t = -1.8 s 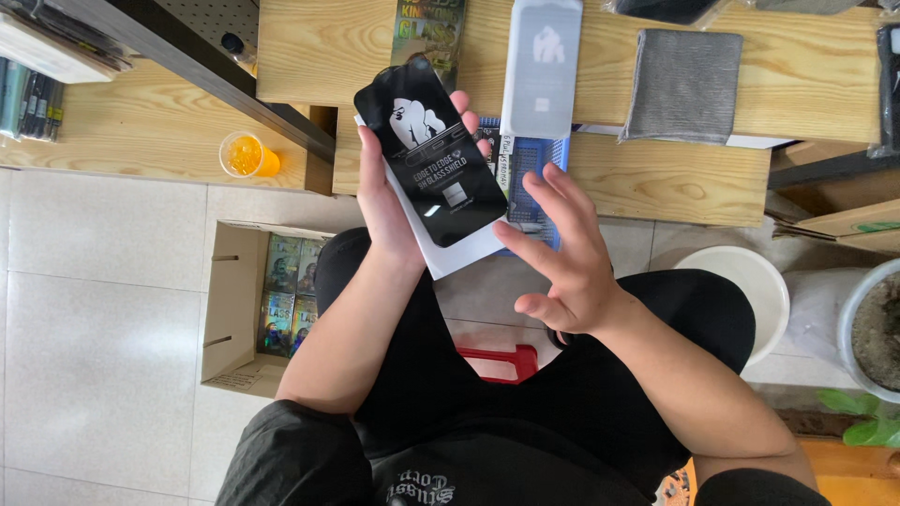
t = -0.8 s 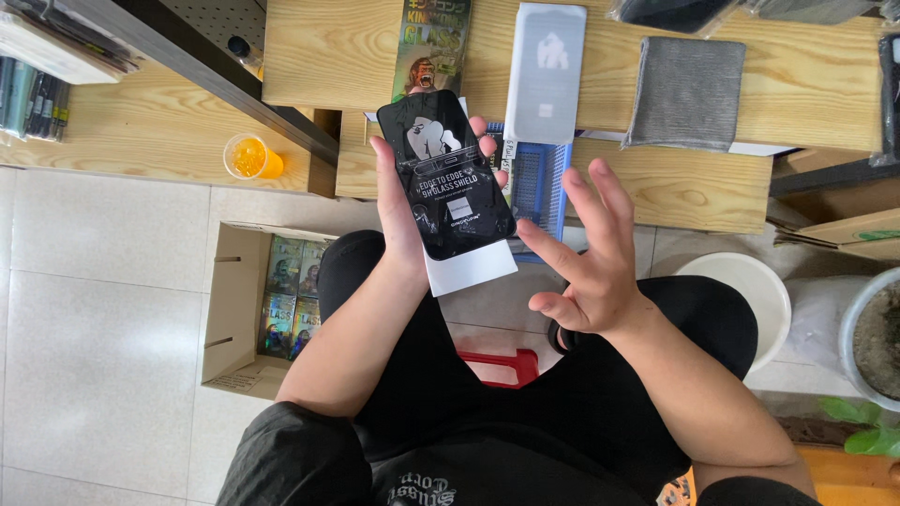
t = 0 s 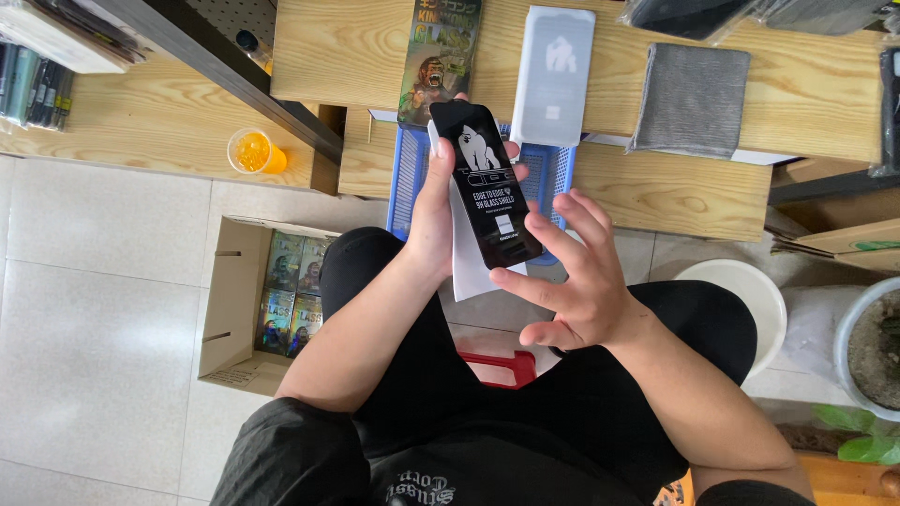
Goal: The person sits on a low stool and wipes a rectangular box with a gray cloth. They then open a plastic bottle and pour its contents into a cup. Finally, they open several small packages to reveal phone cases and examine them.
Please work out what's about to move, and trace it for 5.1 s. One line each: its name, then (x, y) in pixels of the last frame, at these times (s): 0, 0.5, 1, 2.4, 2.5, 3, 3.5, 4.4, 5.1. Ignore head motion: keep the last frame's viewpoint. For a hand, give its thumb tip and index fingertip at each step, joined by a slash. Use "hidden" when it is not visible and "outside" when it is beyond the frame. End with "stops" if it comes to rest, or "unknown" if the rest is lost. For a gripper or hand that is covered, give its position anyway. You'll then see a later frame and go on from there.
black glass screen protector with gorilla print: (487, 184) (531, 229) (551, 246) (640, 216) (634, 215) (686, 188) (662, 187) (529, 240) (511, 247)
white translucent sleeve: (468, 246) (499, 243) (532, 230) (509, 207) (510, 200) (535, 192) (530, 206) (529, 240) (511, 247)
left hand: (438, 135)/(494, 123) (513, 191)/(521, 134) (578, 271)/(564, 165) (510, 170)/(505, 192) (511, 178)/(503, 194) (521, 200)/(532, 194) (549, 220)/(555, 204) (538, 189)/(537, 189) (500, 174)/(509, 190)
right hand: (524, 353)/(491, 281) (550, 313)/(515, 238) (591, 233)/(596, 150) (728, 160)/(619, 176) (724, 168)/(595, 153) (795, 191)/(768, 105) (697, 174)/(738, 126) (552, 204)/(567, 166) (505, 209)/(518, 247)

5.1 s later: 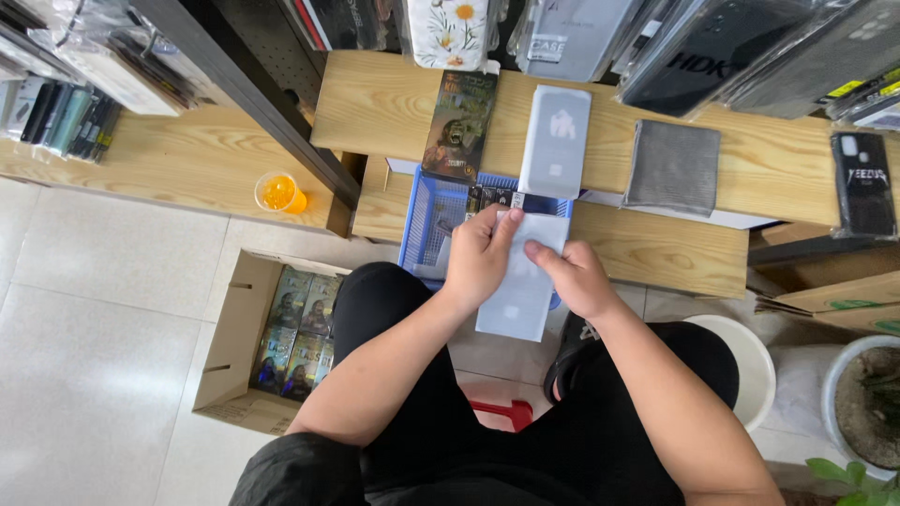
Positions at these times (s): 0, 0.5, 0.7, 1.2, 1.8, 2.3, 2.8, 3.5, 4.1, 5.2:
black glass screen protector with gorilla print: (522, 277) (532, 263) (570, 234) (455, 117) (465, 117) stops
white translucent sleeve: (522, 277) (532, 263) (570, 234) (455, 117) (465, 117) stops
plastic cup of orange drink: (280, 194) (280, 194) (280, 194) (280, 194) (280, 194) (280, 194) (280, 194) (272, 192) (266, 256) outside
black glass screen protector with gorilla print: (557, 142) (557, 142) (557, 142) (557, 142) (557, 142) (557, 142) (557, 142) (557, 142) (560, 137) (576, 142)
white translucent sleeve: (557, 142) (557, 142) (557, 142) (557, 142) (557, 142) (557, 142) (557, 142) (557, 142) (560, 137) (576, 142)
left hand: (514, 211)/(521, 226) (526, 225)/(515, 207) (551, 282)/(537, 287) (445, 144)/(437, 151) (451, 151)/(436, 132) (500, 172)/(454, 122) (299, 216)/(250, 205) (293, 195)/(236, 177) (311, 270)/(170, 232) outside/(588, 494)
right hand: (517, 243)/(528, 277) (570, 208)/(561, 214) (626, 183)/(614, 189) (603, 197)/(575, 191) (625, 203)/(592, 193) (628, 210)/(596, 204) (666, 280)/(664, 274) (632, 264)/(631, 253) (552, 169)/(597, 140) (587, 162)/(585, 165)

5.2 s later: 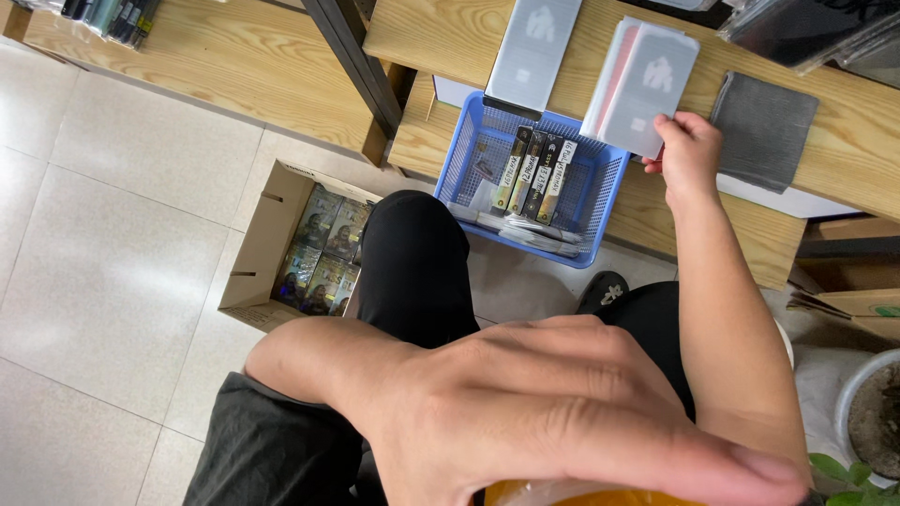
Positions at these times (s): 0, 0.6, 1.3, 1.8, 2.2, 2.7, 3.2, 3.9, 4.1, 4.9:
black glass screen protector with gorilla print: (650, 93) (651, 93) (654, 92) (654, 91) (658, 90) (657, 114) (666, 168) (686, 196) stops
white translucent sleeve: (650, 93) (651, 93) (654, 92) (654, 91) (658, 90) (657, 114) (666, 168) (686, 196) stops
left hand: outside/(721, 415) (525, 497)/(674, 359) outside/(655, 350) unknown
right hand: (658, 116)/(654, 120) (658, 116)/(656, 119) (661, 116)/(661, 119) (663, 115)/(661, 119) (667, 115)/(666, 116) (669, 142)/(670, 144) (676, 203)/(675, 204) (694, 232)/(694, 235) (696, 232)/(697, 233) (699, 232)/(702, 238)

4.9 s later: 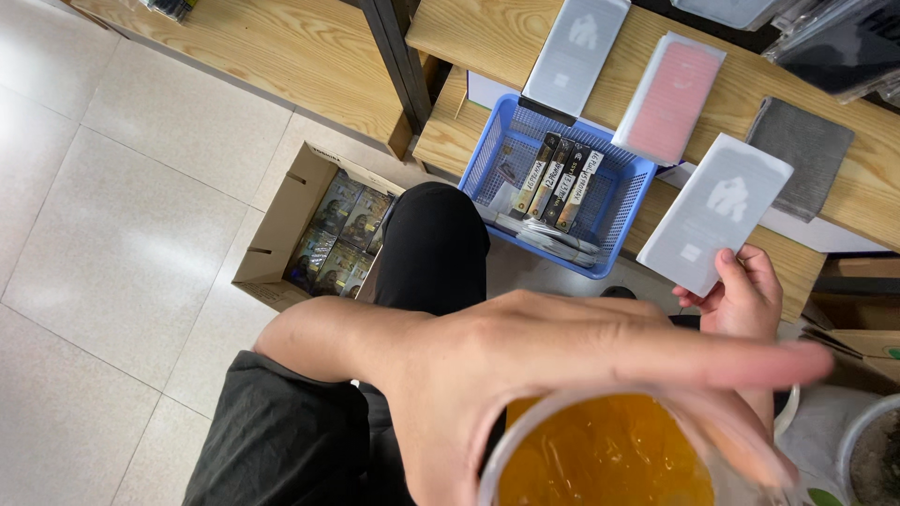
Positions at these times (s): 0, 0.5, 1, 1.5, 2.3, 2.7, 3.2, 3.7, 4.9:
plastic cup of orange drink: (612, 453) (342, 59) (346, 54) (369, 59) (385, 66) stops
black glass screen protector with gorilla print: (714, 216) (715, 218) (704, 238) (679, 235) (674, 226) (665, 225) (656, 165) (667, 163) (813, 188)
white translucent sleeve: (714, 216) (715, 218) (704, 238) (679, 235) (674, 226) (665, 225) (656, 165) (657, 180) (655, 291)
right hand: (721, 249)/(723, 256) (719, 258)/(721, 263) (699, 275)/(696, 269) (680, 265)/(674, 257) (678, 270)/(671, 264) (660, 277)/(664, 262) (633, 220)/(619, 212) (621, 215)/(612, 223) outside

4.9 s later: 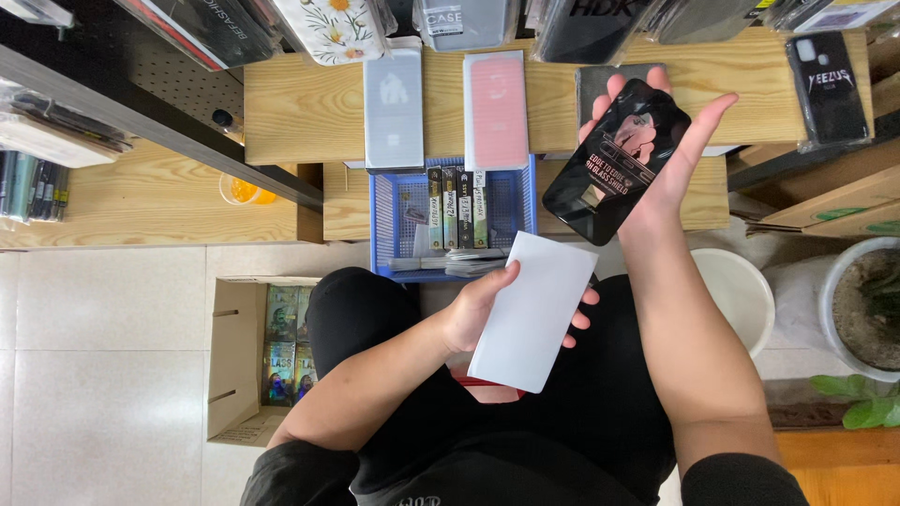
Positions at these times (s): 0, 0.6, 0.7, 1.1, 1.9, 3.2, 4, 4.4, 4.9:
black glass screen protector with gorilla print: (616, 162) (502, 272) (490, 262) (487, 255) (449, 225) (445, 228) (455, 231) (477, 257) (486, 258)
white translucent sleeve: (532, 312) (463, 313) (452, 308) (451, 300) (417, 265) (395, 168) (407, 170) (435, 319) (441, 321)
left hand: (515, 266)/(589, 276) (464, 211)/(540, 222) (447, 207)/(525, 224) (447, 201)/(511, 204) (400, 174)/(478, 177) (392, 169)/(475, 175) (402, 171)/(487, 175) (432, 186)/(513, 195) (454, 208)/(515, 209)
right hand: (734, 98)/(654, 78) (564, 173)/(512, 147) (548, 200)/(512, 147) (526, 230)/(505, 161) (474, 366)/(439, 320) (450, 368)/(414, 317) (461, 378)/(417, 326) (487, 315)/(447, 260) (519, 286)/(491, 205)

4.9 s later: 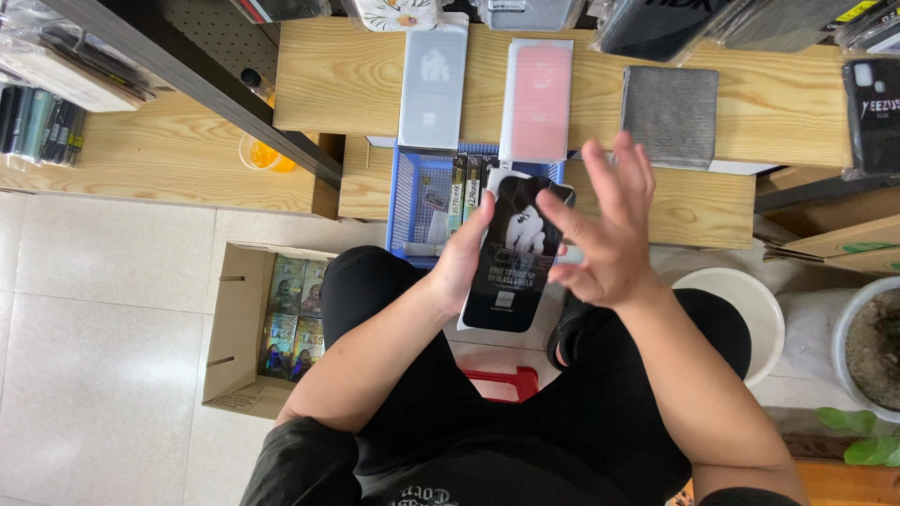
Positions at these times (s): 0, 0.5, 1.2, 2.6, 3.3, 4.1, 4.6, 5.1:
black glass screen protector with gorilla print: (516, 253) (507, 240) (529, 266) (474, 207) (445, 185) (442, 190) (457, 193) (504, 238)
white translucent sleeve: (463, 312) (463, 304) (514, 209) (443, 261) (432, 239) (437, 258) (449, 252) (470, 236)
left hand: (491, 197)/(552, 206) (470, 170)/(545, 189) (508, 213)/(560, 222) (420, 150)/(506, 148) (371, 145)/(442, 111) (363, 150)/(421, 112) (387, 153)/(420, 115) (490, 200)/(500, 148)
right hand: (554, 285)/(534, 198) (495, 328)/(466, 273) (545, 269)/(528, 191) (536, 288)/(512, 210) (485, 350)/(461, 280) (528, 313)/(510, 244) (516, 332)/(495, 263) (528, 366)/(484, 303)

